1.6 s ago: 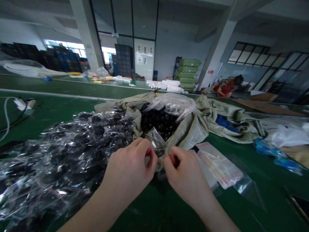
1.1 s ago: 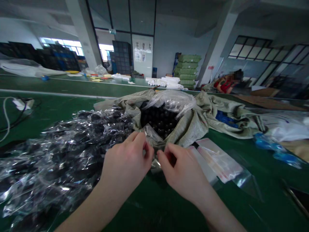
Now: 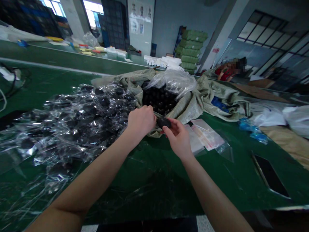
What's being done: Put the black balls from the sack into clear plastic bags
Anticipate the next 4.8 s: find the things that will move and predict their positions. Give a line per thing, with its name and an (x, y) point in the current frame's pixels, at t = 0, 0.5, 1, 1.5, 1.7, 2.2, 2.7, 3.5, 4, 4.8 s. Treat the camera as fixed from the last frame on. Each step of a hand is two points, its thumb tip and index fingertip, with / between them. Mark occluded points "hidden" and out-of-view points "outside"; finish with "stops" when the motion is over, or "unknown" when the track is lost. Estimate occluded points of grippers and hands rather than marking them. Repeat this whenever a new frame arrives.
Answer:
clear plastic bag: (155, 120) (155, 119) (156, 117) (155, 114) (157, 112) (159, 110) (164, 110) stops
black oval ball: (164, 122) (163, 123) (162, 124) (163, 123) (165, 120) (167, 117) (168, 113) (170, 115) (168, 114) (169, 112)
left hand: (152, 114)/(149, 114) (155, 118)/(152, 119) (158, 118)/(153, 120) (160, 117)/(155, 119) (163, 117)/(158, 118) (167, 121)/(161, 118) (167, 125)/(159, 128) (170, 127)/(167, 131) (169, 122)/(163, 120) (172, 124)/(169, 124)
right hand: (164, 127)/(166, 120) (162, 128)/(165, 121) (163, 129)/(163, 122) (163, 128)/(162, 122) (165, 127)/(166, 120) (169, 123)/(169, 121) (173, 120)/(172, 120) (174, 119)/(173, 118) (172, 119)/(173, 117) (174, 118)/(172, 117)

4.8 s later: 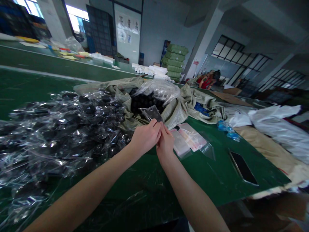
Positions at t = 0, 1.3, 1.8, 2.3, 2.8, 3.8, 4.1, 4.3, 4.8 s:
clear plastic bag: (153, 116) (146, 112) (144, 110) (141, 120) (146, 131) (157, 152) (158, 151) (159, 151) (161, 147)
black oval ball: (156, 118) (149, 117) (148, 115) (144, 122) (144, 132) (158, 157) (157, 156) (158, 155) (159, 150)
left hand: (160, 129)/(157, 129) (148, 109)/(147, 116) (143, 108)/(146, 115) (139, 114)/(144, 121) (134, 136)/(143, 141) (156, 147)/(157, 147) (158, 148)/(158, 146) (158, 150)/(157, 146) (156, 142)/(156, 142)
right hand: (161, 123)/(159, 122) (164, 117)/(166, 119) (159, 114)/(155, 114) (148, 115)/(148, 115) (150, 120)/(150, 122) (162, 145)/(159, 149) (164, 145)/(158, 149) (165, 145)/(160, 149) (174, 146)/(172, 144)

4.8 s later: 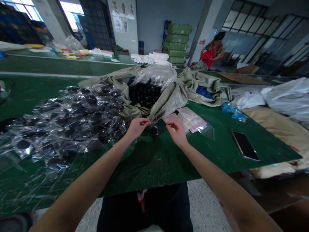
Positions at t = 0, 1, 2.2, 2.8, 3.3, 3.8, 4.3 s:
clear plastic bag: (156, 128) (153, 124) (146, 125) (147, 130) (147, 131) (151, 129) (156, 128)
black oval ball: (154, 130) (154, 126) (146, 128) (147, 131) (148, 132) (152, 130) (156, 129)
left hand: (151, 123)/(152, 124) (147, 118)/(148, 118) (138, 119)/(139, 121) (140, 120)/(140, 125) (139, 120)/(138, 122) (156, 120)/(157, 119) (160, 115)/(158, 116)
right hand: (167, 125)/(166, 124) (161, 121)/(161, 123) (155, 119)/(156, 121) (154, 121)/(155, 123) (155, 120)/(155, 121) (157, 119)/(156, 119) (162, 116)/(159, 116)

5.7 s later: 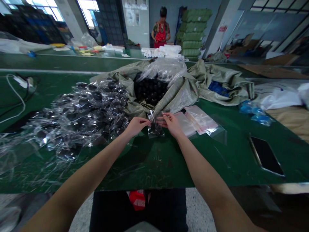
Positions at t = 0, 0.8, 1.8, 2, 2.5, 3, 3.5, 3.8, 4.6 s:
clear plastic bag: (154, 126) (153, 128) (156, 128) (156, 128) (154, 124) (152, 122) (152, 121) (151, 123) (114, 94)
black oval ball: (155, 130) (152, 130) (156, 129) (156, 129) (154, 124) (152, 123) (152, 121) (152, 123) (114, 95)
left hand: (151, 122)/(151, 125) (147, 125)/(147, 123) (150, 130)/(148, 134) (150, 130)/(146, 132) (149, 126)/(146, 129) (147, 124)/(144, 126) (147, 123)/(145, 125) (151, 125)/(148, 126) (136, 99)/(131, 98)
right hand: (163, 115)/(163, 115) (159, 124)/(158, 123) (162, 124)/(160, 124) (162, 124)/(161, 124) (163, 117)/(162, 117) (158, 122)/(160, 123) (159, 122)/(160, 120) (157, 123)/(157, 120) (155, 124)/(154, 124)

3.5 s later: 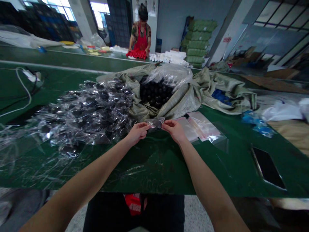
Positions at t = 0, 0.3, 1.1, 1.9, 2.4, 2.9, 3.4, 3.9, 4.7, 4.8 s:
clear plastic bag: (155, 124) (155, 126) (121, 94) hidden hidden hidden hidden hidden hidden hidden
black oval ball: (156, 124) (156, 126) (121, 96) hidden hidden hidden hidden hidden hidden hidden
black oval ball: hidden hidden hidden hidden (167, 99) (154, 127) (160, 129) stops
clear plastic bag: hidden hidden (185, 129) (185, 129) (185, 129) (182, 126) (156, 129) (141, 112) (156, 128) (156, 129)
left hand: (152, 126)/(149, 128) (155, 128)/(152, 129) (141, 101)/(137, 99) (153, 101)/(152, 98) (161, 107)/(160, 101) (160, 131)/(159, 128) (154, 120)/(154, 123) (143, 112)/(140, 112) (156, 135)/(153, 133) (156, 135)/(154, 132)
right hand: (163, 126)/(164, 123) (161, 127)/(161, 124) (159, 127)/(157, 127) (177, 130)/(179, 129) (182, 129)/(179, 130) (177, 124)/(177, 125) (163, 124)/(160, 125) (140, 164)/(138, 153) (165, 126)/(163, 119) (161, 128)/(159, 124)

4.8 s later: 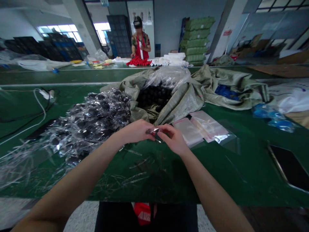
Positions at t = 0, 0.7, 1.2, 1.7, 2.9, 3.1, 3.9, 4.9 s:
black oval ball: (156, 133) (156, 133) (156, 133) (156, 133) (156, 133) (156, 133) (167, 122) (155, 128)
clear plastic bag: (154, 133) (156, 132) (160, 127) (161, 126) (152, 127) (147, 126) stops
left hand: (155, 139)/(152, 137) (147, 128)/(146, 125) (163, 133)/(157, 131) (158, 129)/(157, 131) (144, 132)/(142, 138) (140, 129)/(137, 135) (145, 128)/(143, 131) (151, 130)/(149, 133)
right hand: (159, 132)/(157, 128) (166, 126)/(171, 129) (162, 127)/(167, 129) (164, 126)/(168, 130) (158, 138)/(162, 141) (163, 133)/(161, 135) (166, 130)/(170, 120) (155, 133)/(159, 129)

